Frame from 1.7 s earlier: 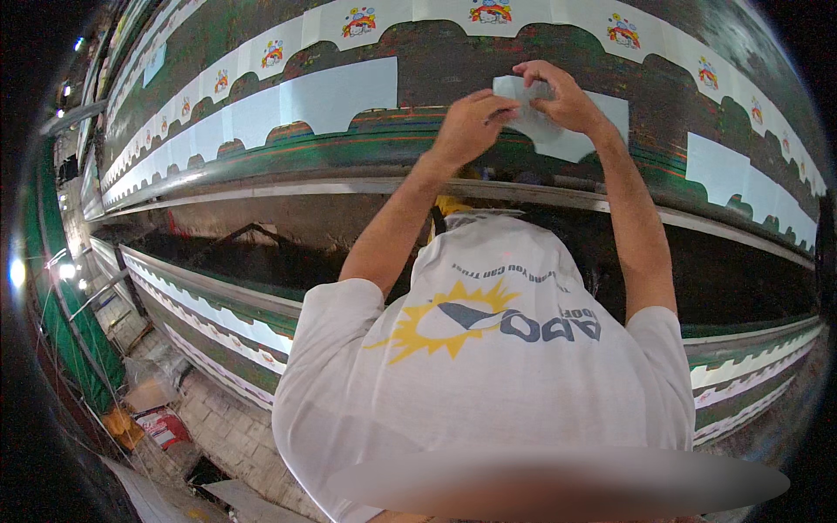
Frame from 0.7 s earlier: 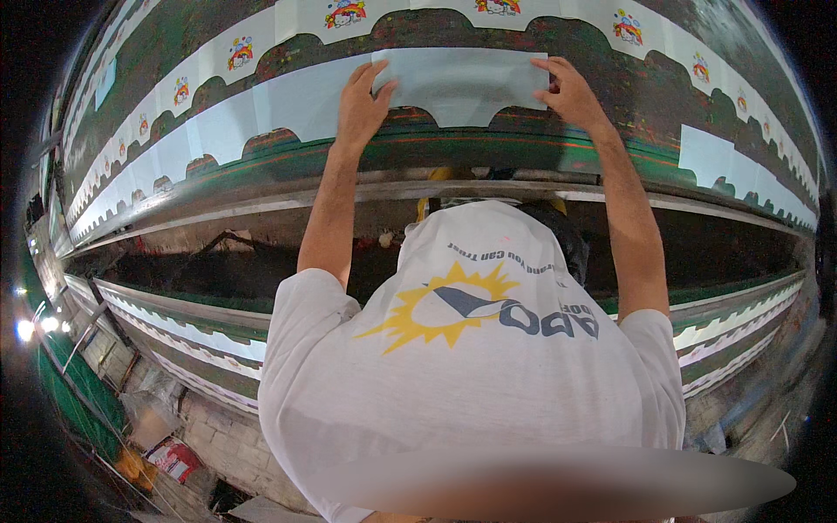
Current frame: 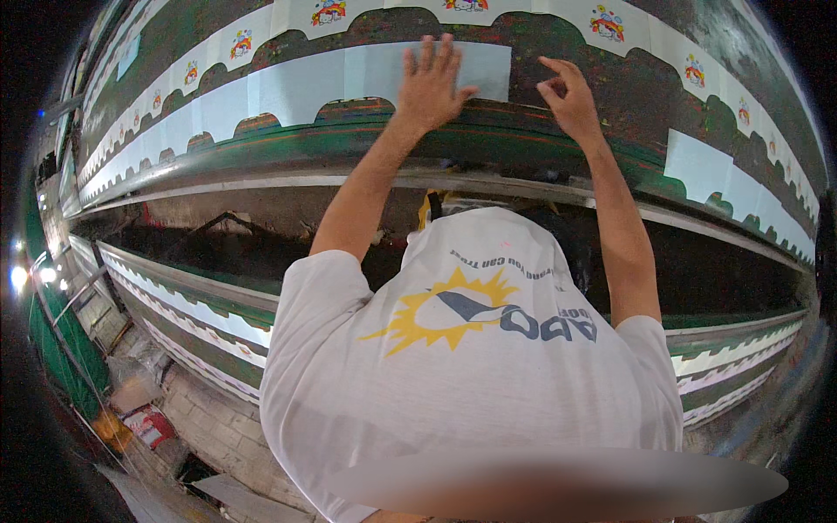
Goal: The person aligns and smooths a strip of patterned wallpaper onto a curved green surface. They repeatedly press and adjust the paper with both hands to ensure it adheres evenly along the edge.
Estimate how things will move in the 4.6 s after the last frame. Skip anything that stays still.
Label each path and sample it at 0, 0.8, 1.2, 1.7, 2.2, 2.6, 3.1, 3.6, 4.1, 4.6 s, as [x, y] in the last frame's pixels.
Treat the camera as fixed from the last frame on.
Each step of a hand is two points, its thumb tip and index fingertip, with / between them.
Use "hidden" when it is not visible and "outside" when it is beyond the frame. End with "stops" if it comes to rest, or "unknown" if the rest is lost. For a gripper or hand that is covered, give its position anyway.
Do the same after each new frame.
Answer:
light blue scalloped sheet: [698, 166] [709, 176] [702, 182] [622, 144] [580, 97] [571, 95] [575, 95] [568, 93] stops
left hand: [475, 88]/[459, 48] [624, 193]/[634, 167] [640, 170]/[643, 151] [565, 107]/[560, 97] [492, 73]/[489, 62] [491, 75]/[489, 63] [548, 77]/[516, 46] [689, 182]/[686, 148] [700, 209]/[707, 191] [705, 176]/[705, 151]
right hand: [542, 83]/[542, 58] [660, 129]/[660, 120] [642, 134]/[642, 130] [628, 130]/[621, 127] [622, 104]/[618, 90] [618, 104]/[615, 89] [629, 106]/[627, 90] [714, 153]/[717, 137] [718, 165]/[717, 156] [707, 168]/[706, 166]

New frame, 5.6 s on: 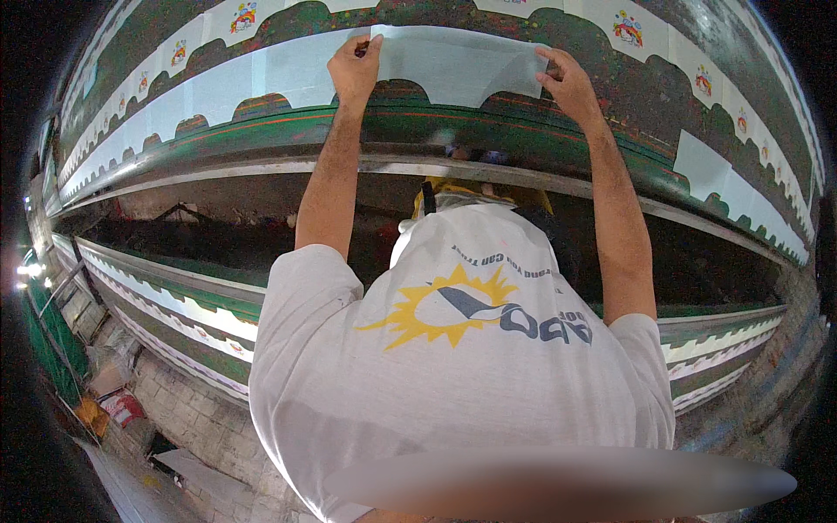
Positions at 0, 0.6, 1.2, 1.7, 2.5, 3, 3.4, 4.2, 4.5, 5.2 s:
light blue scalloped sheet: [702, 166] [702, 166] [702, 166] [709, 173] [693, 173] [601, 110] [587, 91] [584, 89] [573, 86] [552, 79]
light blue scalloped sheet: [743, 199] [743, 199] [743, 199] [743, 199] [743, 199] [743, 199] [743, 199] [743, 199] [743, 199] [754, 213]
left hand: [380, 39]/[370, 38] [389, 44]/[371, 28] [542, 82]/[512, 42] [642, 190]/[647, 160] [651, 149]/[650, 134] [542, 70]/[533, 54] [520, 47]/[500, 43] [519, 48]/[506, 27] [561, 63]/[532, 35] [699, 188]/[706, 170]
right hand: [538, 72]/[536, 48] [535, 78]/[534, 50] [640, 118]/[643, 103] [677, 139]/[676, 125] [652, 139]/[655, 132] [640, 118]/[633, 108] [637, 109]/[637, 92] [640, 108]/[635, 92] [684, 133]/[683, 119] [716, 165]/[716, 155]

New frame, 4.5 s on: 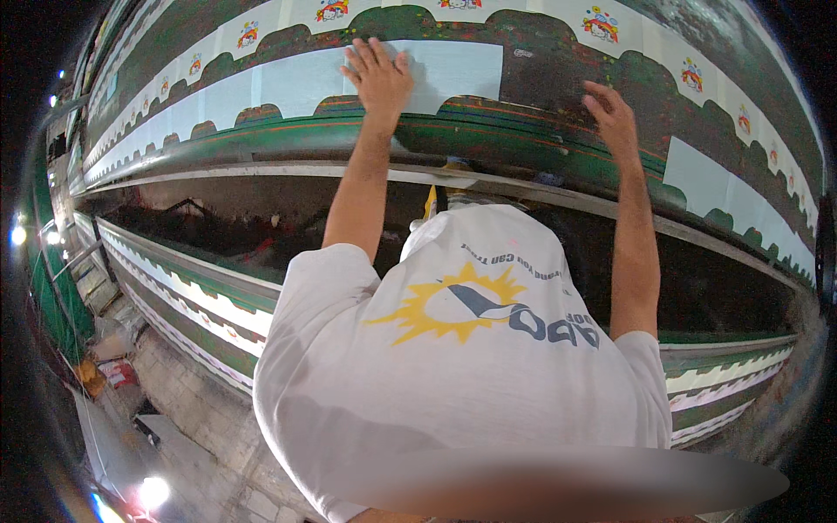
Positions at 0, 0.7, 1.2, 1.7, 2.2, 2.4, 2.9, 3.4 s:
light blue scalloped sheet: [697, 179] [714, 191] [702, 192] [620, 148] [570, 99] [567, 95] [564, 95] [575, 98]
left hand: [407, 54]/[375, 38] [628, 168]/[634, 143] [642, 157]/[639, 136] [537, 92]/[529, 81] [479, 62]/[466, 60] [482, 60]/[469, 59] [492, 62]/[468, 46] [556, 93]/[544, 57]
right hand: [586, 97]/[587, 82] [668, 144]/[666, 130] [644, 142]/[643, 138] [638, 136]/[630, 129] [612, 114]/[612, 90] [613, 114]/[615, 88] [614, 115]/[617, 89] [631, 131]/[634, 107]

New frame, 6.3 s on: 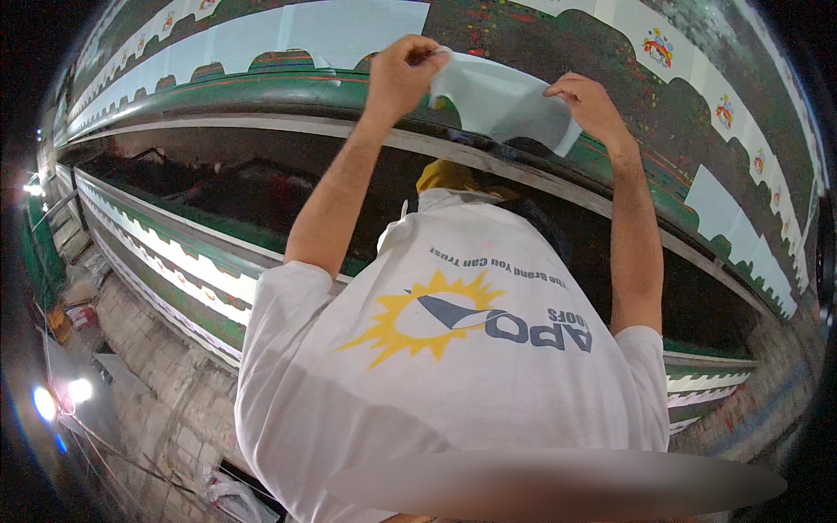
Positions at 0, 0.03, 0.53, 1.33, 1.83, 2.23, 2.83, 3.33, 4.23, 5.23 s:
light blue scalloped sheet: [497, 98] [492, 95] [462, 58] [482, 46] [485, 46] [478, 44] [487, 45] [476, 42] stops
light blue scalloped sheet: [711, 204] [711, 204] [711, 204] [711, 204] [711, 204] [711, 204] [711, 204] [711, 204] [711, 209] [618, 106]
left hand: [452, 59]/[445, 50] [440, 53]/[432, 47] [398, 9]/[397, 4] [410, 11]/[405, 7] [413, 9]/[409, 5] [413, 7]/[405, 3] [456, 38]/[450, 1] [570, 95]/[568, 51] [659, 192]/[664, 165] [536, 39]/[521, 35]
right hand: [558, 94]/[544, 91] [559, 93]/[546, 90] [546, 82]/[533, 74] [556, 82]/[565, 59] [558, 76]/[568, 51] [554, 69]/[565, 47] [559, 75]/[566, 55] [681, 154]/[687, 139] [673, 160]/[672, 153] [654, 127]/[655, 107]

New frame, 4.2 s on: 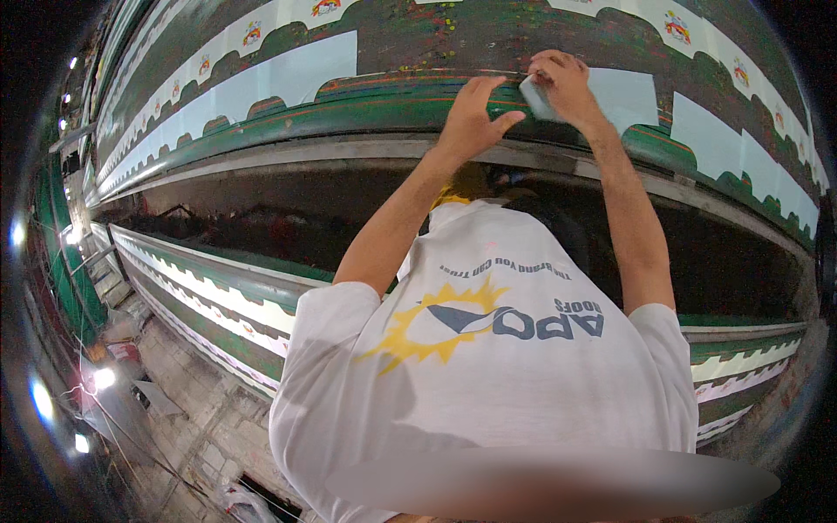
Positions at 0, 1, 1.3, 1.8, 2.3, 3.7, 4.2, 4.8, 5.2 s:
light blue scalloped sheet: [602, 101] [408, 55] [408, 52] [404, 51] [421, 52] [409, 51] stops
light blue scalloped sheet: [708, 137] [708, 137] [708, 137] [708, 137] [708, 137] [696, 136] [587, 98] [547, 60] [547, 61]
left hand: [516, 114]/[504, 82] [349, 46]/[344, 48] [352, 44]/[348, 46] [352, 47]/[340, 39] [408, 48]/[381, 27] [648, 141]/[651, 122] [538, 75]/[531, 59] [475, 50]/[472, 36] [479, 51]/[475, 30]
right hand: [542, 77]/[533, 70] [492, 54]/[490, 35] [492, 55]/[492, 34] [488, 55]/[491, 33] [583, 71]/[585, 52] [640, 107]/[640, 98] [628, 105]/[619, 95] [609, 81]/[609, 53] [606, 78]/[608, 49]

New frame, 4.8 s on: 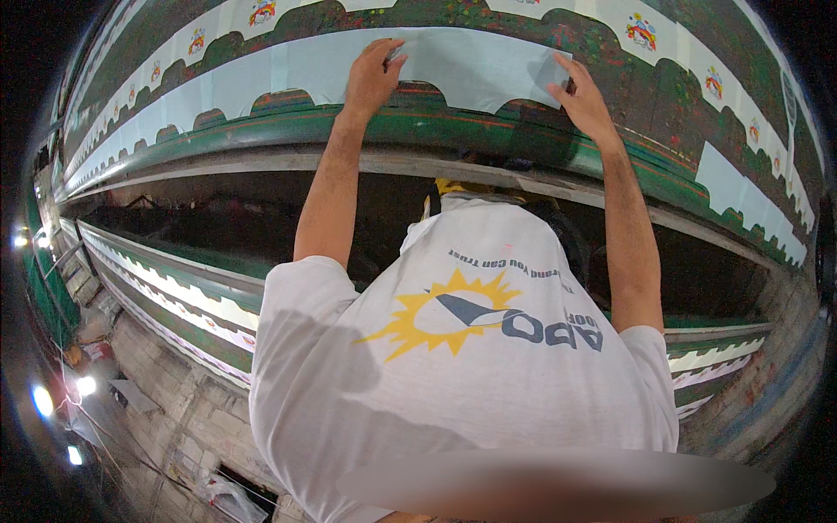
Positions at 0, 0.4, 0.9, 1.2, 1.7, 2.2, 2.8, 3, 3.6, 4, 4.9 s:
light blue scalloped sheet: [479, 67] [479, 68] [480, 69] [466, 64] stops
light blue scalloped sheet: [722, 183] [722, 183] [722, 183] [722, 183] [735, 193] [737, 200] [723, 225] [718, 217] [633, 137] [628, 108] [638, 113]
left hand: [404, 57]/[402, 41] [409, 57]/[406, 36] [457, 68]/[447, 27] [546, 105]/[541, 61] [615, 177]/[620, 138] [654, 221]/[666, 206] [647, 193]/[657, 180] [656, 182]/[663, 159] [557, 81]/[539, 72] [545, 62]/[527, 56] [601, 89]/[582, 52]
right hand: [549, 87]/[555, 55] [546, 83]/[554, 51] [585, 92]/[594, 63] [657, 121]/[669, 102] [695, 156]/[699, 139] [696, 141]/[697, 138] [671, 175]/[670, 170] [663, 169]/[661, 164] [655, 142]/[647, 128] [648, 129]/[651, 104] [665, 135]/[665, 115]

